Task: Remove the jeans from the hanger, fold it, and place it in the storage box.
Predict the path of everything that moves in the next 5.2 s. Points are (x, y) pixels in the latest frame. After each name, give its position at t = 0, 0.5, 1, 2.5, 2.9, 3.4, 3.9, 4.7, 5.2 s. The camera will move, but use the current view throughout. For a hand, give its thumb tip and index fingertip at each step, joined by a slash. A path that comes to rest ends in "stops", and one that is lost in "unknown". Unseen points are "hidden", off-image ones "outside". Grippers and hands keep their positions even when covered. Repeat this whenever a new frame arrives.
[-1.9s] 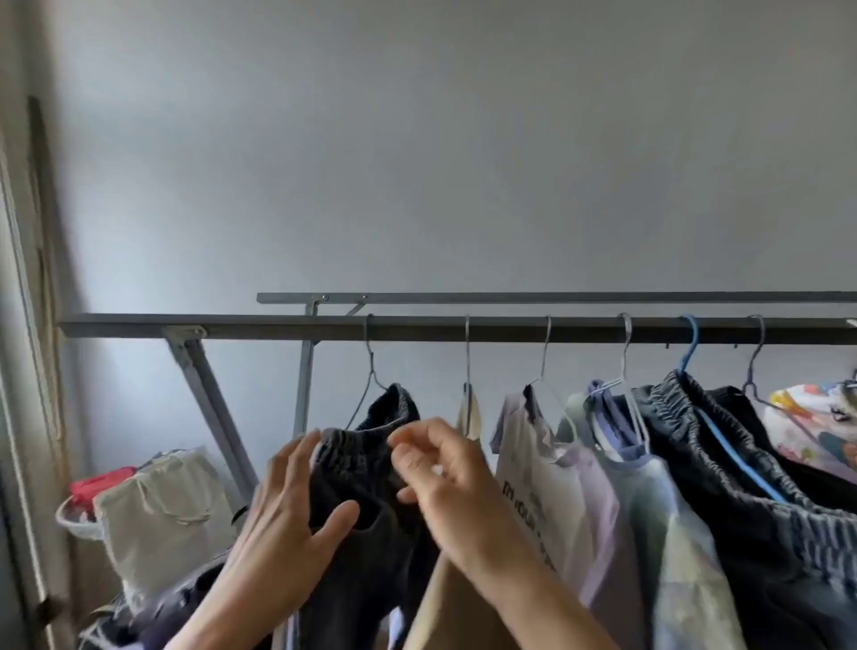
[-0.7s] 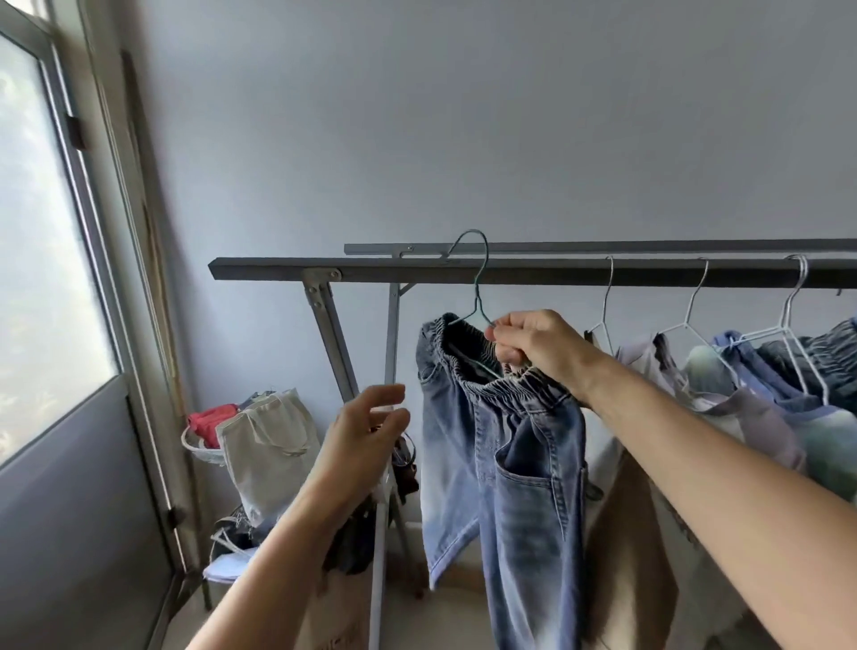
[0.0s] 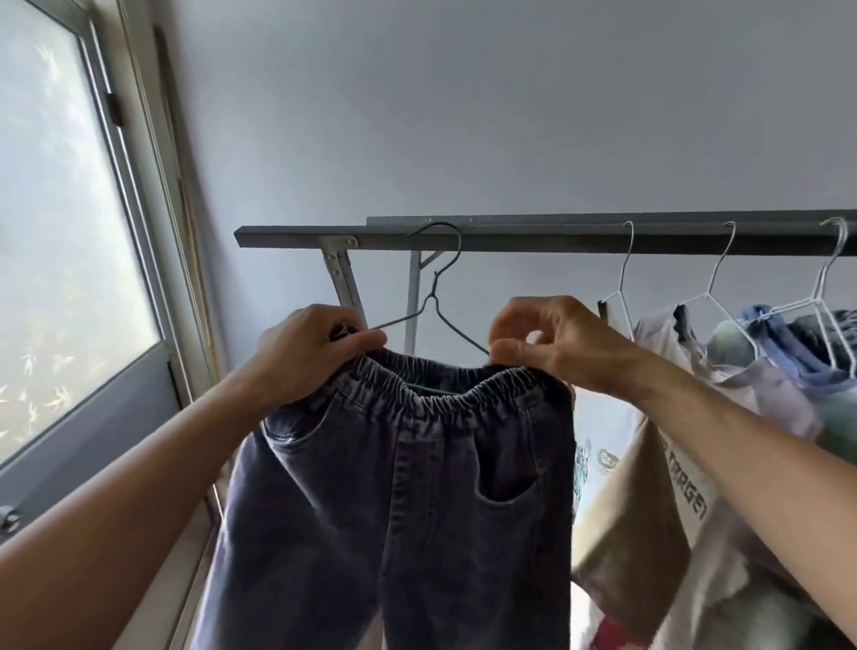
blue denim jeans: (402, 516) (358, 499) (364, 544) (359, 526) (333, 566) (348, 538) (374, 582) (331, 581) (333, 562)
dark green wire hanger: (431, 335) (331, 289) (406, 315) (500, 329) stops
left hand: (392, 331)/(364, 349) (264, 302)/(258, 340) (359, 376)/(364, 380) (347, 334)/(342, 353) (278, 397)/(272, 393) (291, 383)/(261, 394) (330, 324)/(360, 370) (307, 389)/(306, 385) (233, 380)/(282, 386)
right hand: (486, 352)/(489, 349) (508, 371)/(511, 369) (439, 321)/(442, 280) (374, 373)/(399, 381) (399, 427)/(427, 432) (365, 391)/(390, 384) (322, 352)/(357, 341) (358, 453)/(348, 422) (386, 423)/(359, 421)

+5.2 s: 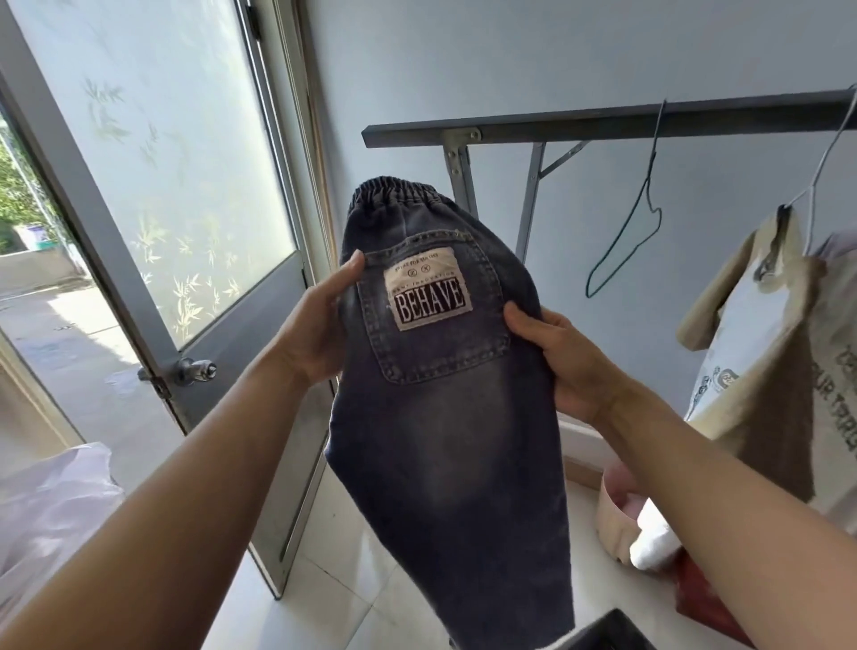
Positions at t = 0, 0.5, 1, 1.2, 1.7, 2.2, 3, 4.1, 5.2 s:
blue denim jeans: (449, 415) (459, 440) (448, 437) (458, 443) (468, 441) (469, 422) (446, 460) (468, 448) (511, 437)
left hand: (369, 257)/(408, 269) (340, 387)/(405, 386) (384, 345)/(396, 348) (401, 348)/(405, 327) (401, 314)/(386, 301) (401, 353)/(396, 349) (439, 322)/(420, 326) (417, 404)/(365, 349) (484, 396)/(437, 387)
right hand: (502, 309)/(475, 307) (521, 289)/(495, 293) (503, 383)/(486, 354) (518, 338)/(509, 341) (519, 334)/(534, 306) (532, 338)/(524, 330) (448, 370)/(450, 378) (507, 358)/(491, 380) (529, 420)/(524, 395)

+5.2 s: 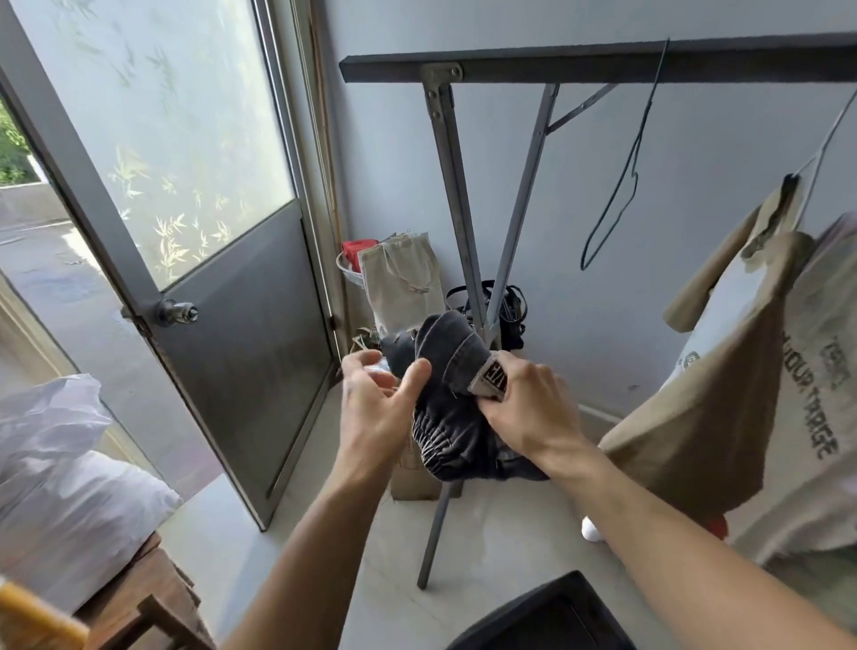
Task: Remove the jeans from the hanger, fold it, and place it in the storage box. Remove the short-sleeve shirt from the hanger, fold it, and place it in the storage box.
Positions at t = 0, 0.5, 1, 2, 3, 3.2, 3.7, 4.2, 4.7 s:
blue denim jeans: (455, 402) (387, 408) (399, 414) (494, 566) (466, 622) (460, 621) stops
left hand: (429, 359)/(387, 346) (377, 394)/(389, 400) (361, 380)/(391, 395) (464, 563)/(464, 565) (439, 634)/(436, 616) (434, 629)/(438, 613) (458, 600)/(456, 597) (446, 521)/(449, 515) (422, 419)/(432, 415)
right hand: (479, 387)/(478, 361) (414, 381)/(436, 360) (429, 396)/(420, 411) (508, 556)/(505, 564) (481, 618)/(478, 624) (482, 631)/(476, 622) (474, 609)/(479, 601) (463, 528)/(453, 523) (448, 433)/(433, 429)

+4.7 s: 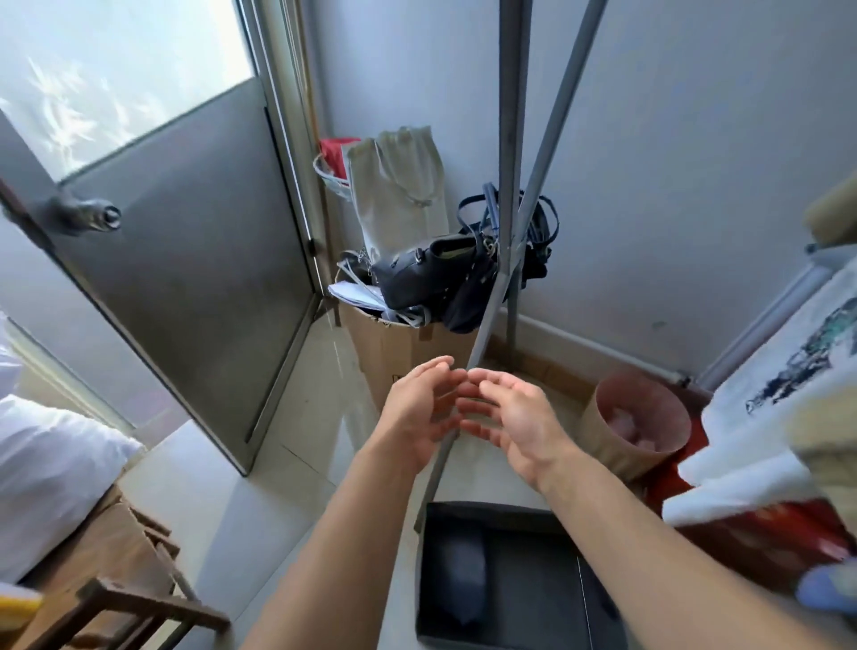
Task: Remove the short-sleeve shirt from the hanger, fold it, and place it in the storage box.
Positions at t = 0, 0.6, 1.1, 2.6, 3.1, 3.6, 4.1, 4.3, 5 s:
white and tan short-sleeve shirt: (797, 395) (797, 395) outside outside (820, 369) (700, 344) (575, 338) (598, 359) (584, 315)
left hand: (447, 365)/(460, 360) (617, 145)/(652, 136) outside outside unknown
right hand: (485, 385)/(464, 379) (694, 157)/(657, 132) outside unknown

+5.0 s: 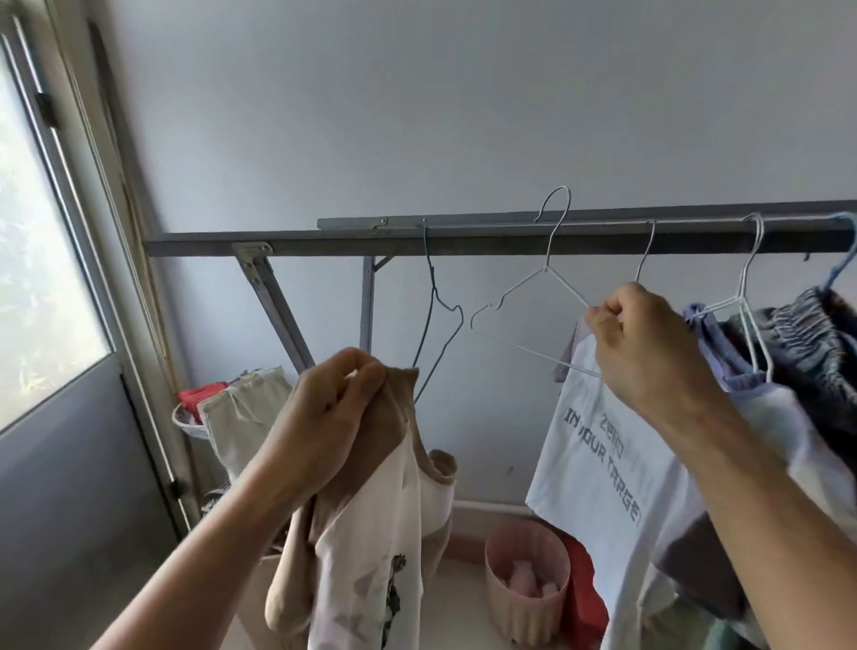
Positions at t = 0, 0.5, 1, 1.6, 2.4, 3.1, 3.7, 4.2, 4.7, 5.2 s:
white and tan short-sleeve shirt: (375, 529) (368, 564) (350, 591) (260, 610) (278, 640) outside (331, 641) (347, 644) outside (370, 633)
white wire hanger: (546, 308) (535, 338) stops
left hand: (377, 363)/(387, 389) (357, 368)/(364, 401) (328, 398)/(333, 425) (225, 407)/(239, 421) (108, 429)/(138, 438) (109, 389)/(150, 437) (167, 446)/(201, 456) (271, 474)/(288, 496) (328, 468)/(333, 485) (313, 442)/(321, 432)
right hand: (593, 298)/(601, 312) (570, 365)/(591, 347) (369, 432)/(360, 451) (373, 508)/(379, 523) (408, 460)/(406, 456) (419, 474)/(390, 453) (408, 418)/(392, 447) (364, 457)/(389, 495) (337, 448)/(345, 485) (335, 461)/(332, 472)

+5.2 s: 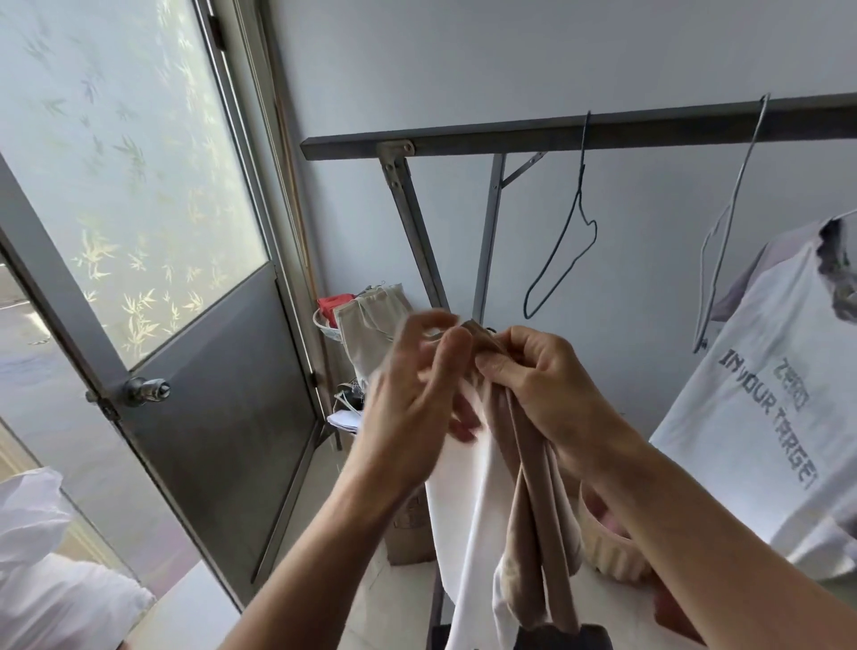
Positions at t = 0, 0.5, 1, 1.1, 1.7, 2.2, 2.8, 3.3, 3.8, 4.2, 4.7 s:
white and tan short-sleeve shirt: (498, 503) (467, 467) (453, 439) (456, 438) (460, 455) (459, 447) (460, 513) (470, 492) (463, 498) (501, 439) (484, 475)
left hand: (466, 321)/(465, 320) (512, 313)/(488, 324) (450, 300)/(439, 298) (445, 287)/(442, 297) (488, 258)/(462, 290) (335, 328)/(450, 375) (419, 408)/(427, 383) (426, 404)/(424, 403) (383, 344)/(407, 361) (386, 382)/(427, 388) (368, 345)/(407, 352)
right hand: (472, 352)/(470, 360) (525, 387)/(520, 389) (567, 342)/(590, 388) (573, 334)/(604, 378) (465, 430)/(460, 399) (475, 402)/(472, 365) (483, 452)/(479, 376) (501, 399)/(511, 400) (513, 408)/(497, 427) (515, 347)/(512, 387) (555, 346)/(516, 364)

